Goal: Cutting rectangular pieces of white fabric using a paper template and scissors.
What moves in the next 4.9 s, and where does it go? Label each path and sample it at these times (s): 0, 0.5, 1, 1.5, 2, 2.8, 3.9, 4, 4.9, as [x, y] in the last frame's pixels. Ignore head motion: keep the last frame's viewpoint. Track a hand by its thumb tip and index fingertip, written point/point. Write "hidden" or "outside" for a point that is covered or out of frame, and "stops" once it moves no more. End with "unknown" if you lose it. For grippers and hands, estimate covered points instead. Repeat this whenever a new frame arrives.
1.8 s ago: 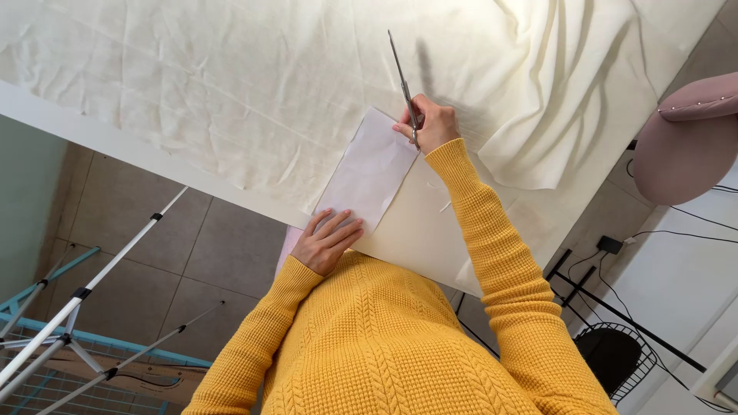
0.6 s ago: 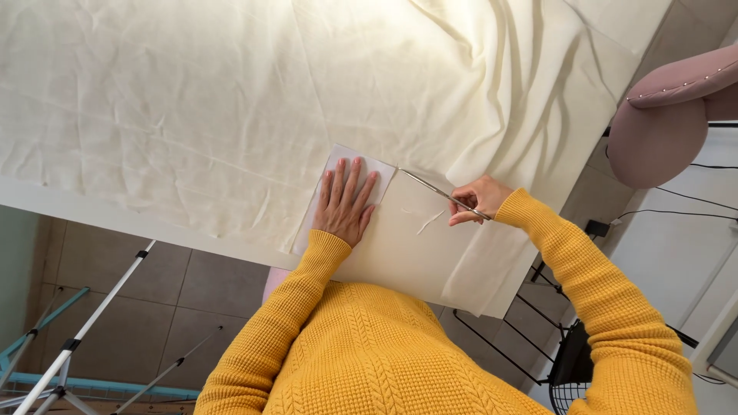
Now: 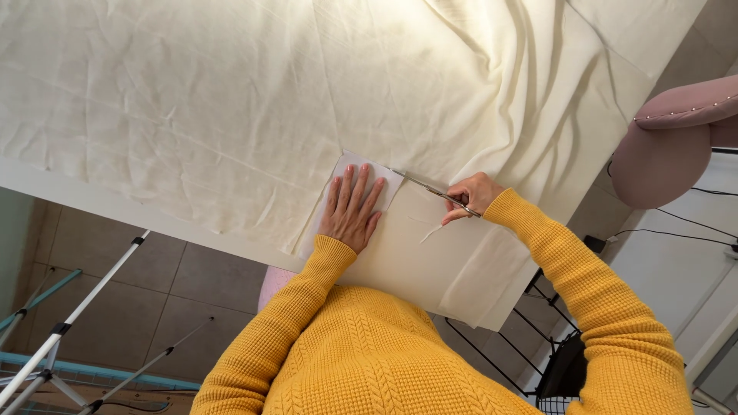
metal scissors: [437, 193] [427, 190] [415, 185] [407, 179] [402, 176] [379, 236] [371, 229] [372, 224] [384, 229]
white rectangular paper template: [352, 207] [352, 207] [352, 207] [352, 207] [352, 207] [352, 207] [352, 207] [352, 207] [401, 224]
left hand: [380, 212]/[378, 176] [383, 213]/[376, 176] [384, 214]/[376, 176] [384, 214]/[375, 175] [383, 216]/[375, 178] [353, 197]/[366, 173] [343, 202]/[368, 171] [343, 203]/[367, 172] [359, 198]/[375, 168]
right hand: [444, 223]/[459, 210] [432, 222]/[446, 209] [419, 217]/[434, 204] [410, 209]/[426, 198] [406, 208]/[424, 197] [368, 264]/[376, 271] [352, 240]/[350, 254] [352, 237]/[351, 252] [374, 243]/[394, 230]

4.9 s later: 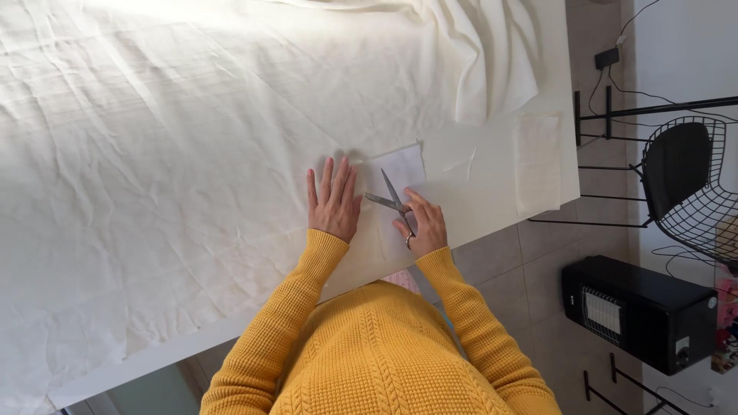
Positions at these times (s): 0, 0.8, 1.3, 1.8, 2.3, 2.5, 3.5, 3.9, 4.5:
metal scissors: [398, 205] [467, 179] [360, 136] [350, 137] [344, 138] [343, 136] [340, 136] [339, 135] [344, 129]
white rectangular paper template: [399, 198] [407, 202] [313, 176] [310, 171] [308, 172] [309, 172] [310, 173] [308, 173] [325, 158]
left hand: [355, 195]/[348, 162] [378, 178]/[372, 173] [275, 150]/[247, 125] [287, 168]/[260, 134] [286, 167]/[257, 132] [288, 167]/[259, 131] [289, 166]/[263, 130] [286, 165]/[274, 143] [331, 158]/[334, 127]
right hand: [397, 222]/[406, 201] [430, 190]/[459, 181] [339, 173]/[356, 162] [336, 169]/[356, 159] [335, 170]/[352, 154] [336, 170]/[350, 152] [339, 171]/[352, 151] [337, 173]/[354, 152] [348, 164]/[364, 144]

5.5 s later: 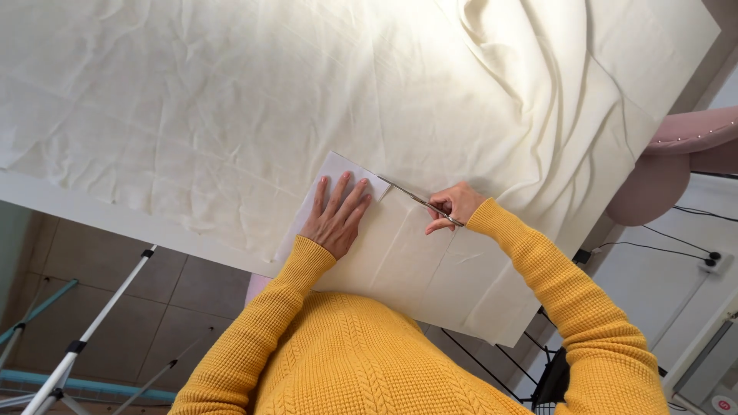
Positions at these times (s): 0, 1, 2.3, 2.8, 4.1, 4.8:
metal scissors: [422, 202] [407, 191] [390, 177] [408, 254] [344, 273] [348, 260]
left hand: [352, 220]/[364, 193] [355, 220]/[363, 191] [353, 219]/[363, 189] [349, 216]/[357, 192] [336, 229]/[352, 204] [335, 228]/[350, 204]
right hand: [426, 233]/[444, 219] [408, 223]/[428, 210] [392, 209]/[410, 197] [397, 282]/[413, 283] [322, 290]/[331, 301] [325, 275]/[333, 285]

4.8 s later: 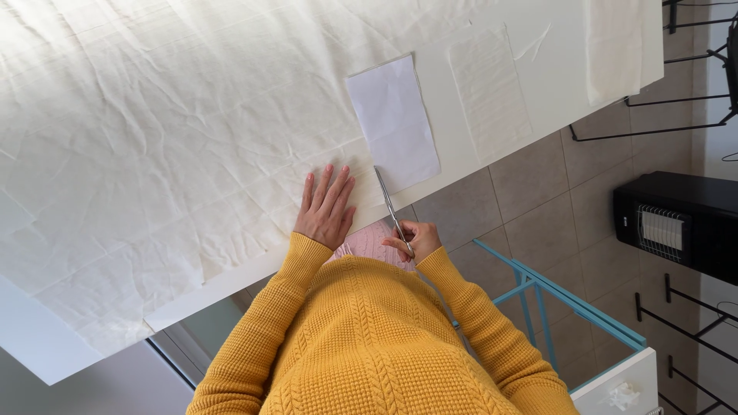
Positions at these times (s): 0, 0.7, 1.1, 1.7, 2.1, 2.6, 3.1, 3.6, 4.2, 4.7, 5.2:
metal scissors: [393, 216] [386, 196] [385, 192] [380, 178] [378, 169] [372, 154] [367, 140] [366, 133] [396, 135] [444, 114] [346, 115]
white rectangular paper template: [393, 124] [393, 124] [393, 124] [393, 124] [393, 124] [393, 124] [393, 124] [393, 124] [369, 138] [366, 162] [320, 156]
left hand: [352, 208]/[348, 179] [352, 210]/[348, 180] [351, 211]/[349, 182] [352, 211]/[349, 183] [352, 208]/[350, 182] [352, 206]/[351, 179] [351, 205]/[348, 179] [353, 203]/[350, 177] [358, 89]/[348, 50] [359, 99]/[356, 90] [112, 203]/[67, 182]
right hand: [381, 242]/[395, 244] [373, 222]/[387, 226] [371, 219]/[384, 223] [367, 202]/[380, 208] [364, 195]/[381, 201] [359, 181]/[376, 187] [353, 165]/[371, 173] [349, 154]/[366, 162] [390, 167]/[401, 149] [408, 140]/[439, 121] [331, 155]/[349, 142]

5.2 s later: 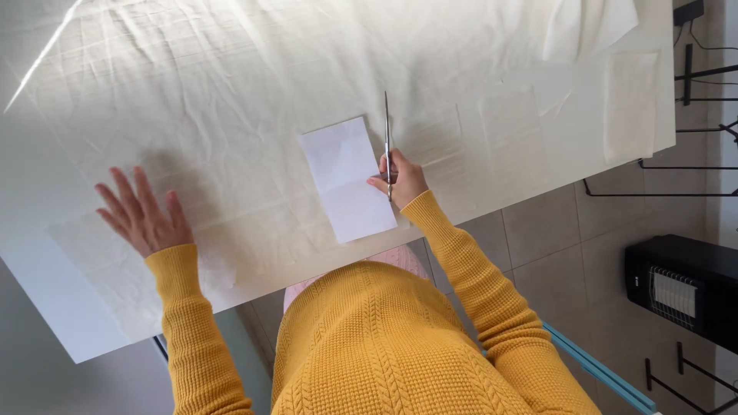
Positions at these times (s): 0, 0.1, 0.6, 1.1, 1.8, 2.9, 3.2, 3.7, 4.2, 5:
metal scissors: [387, 148] [394, 154] [403, 157] [397, 156] [405, 147] [385, 140] [383, 138] [386, 138] [398, 162] [368, 257]
white rectangular paper template: [348, 180] [354, 181] [361, 180] [355, 178] [356, 180] [356, 158] [357, 155] [360, 155] [367, 141] [367, 141]
large white fabric sheet: [242, 98] [245, 102] [248, 117] [247, 121] [231, 98] stops
left hand: [170, 192]/[138, 168] [157, 222]/[120, 206] [171, 232]/[133, 216] [171, 227]/[130, 212] [280, 182]/[258, 158] [331, 171]/[307, 124] [330, 169]/[312, 123] [332, 169]/[313, 122] [336, 168]/[311, 121] [336, 219]/[329, 214]
right hand: [368, 182]/[386, 172] [376, 183]/[393, 175] [384, 184]/[401, 176] [378, 183]/[396, 175] [378, 181]/[397, 169] [377, 171]/[393, 154] [377, 170]/[392, 155] [377, 171]/[392, 153] [378, 193]/[402, 185] [362, 286]/[369, 284]

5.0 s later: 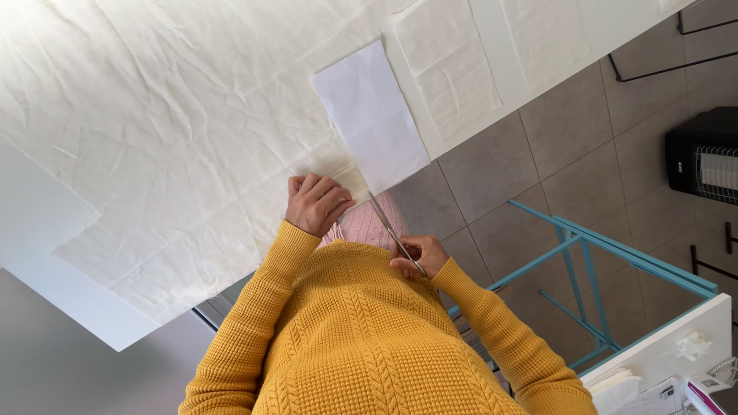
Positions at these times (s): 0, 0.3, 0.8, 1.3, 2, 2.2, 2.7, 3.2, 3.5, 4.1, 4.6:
metal scissors: [392, 233] [392, 225] [391, 224] [389, 221] [385, 213] [383, 208] [378, 196] [374, 185] [374, 179] [370, 169] [366, 158]
right hand: [390, 265]/[397, 260] [383, 255]/[394, 250] [382, 253]/[393, 249] [381, 251]/[394, 252] [375, 240]/[383, 239] [374, 237]/[384, 237] [368, 225]/[378, 224] [365, 214]/[378, 217] [364, 209]/[379, 214] [357, 198]/[374, 205] [352, 188]/[369, 193]

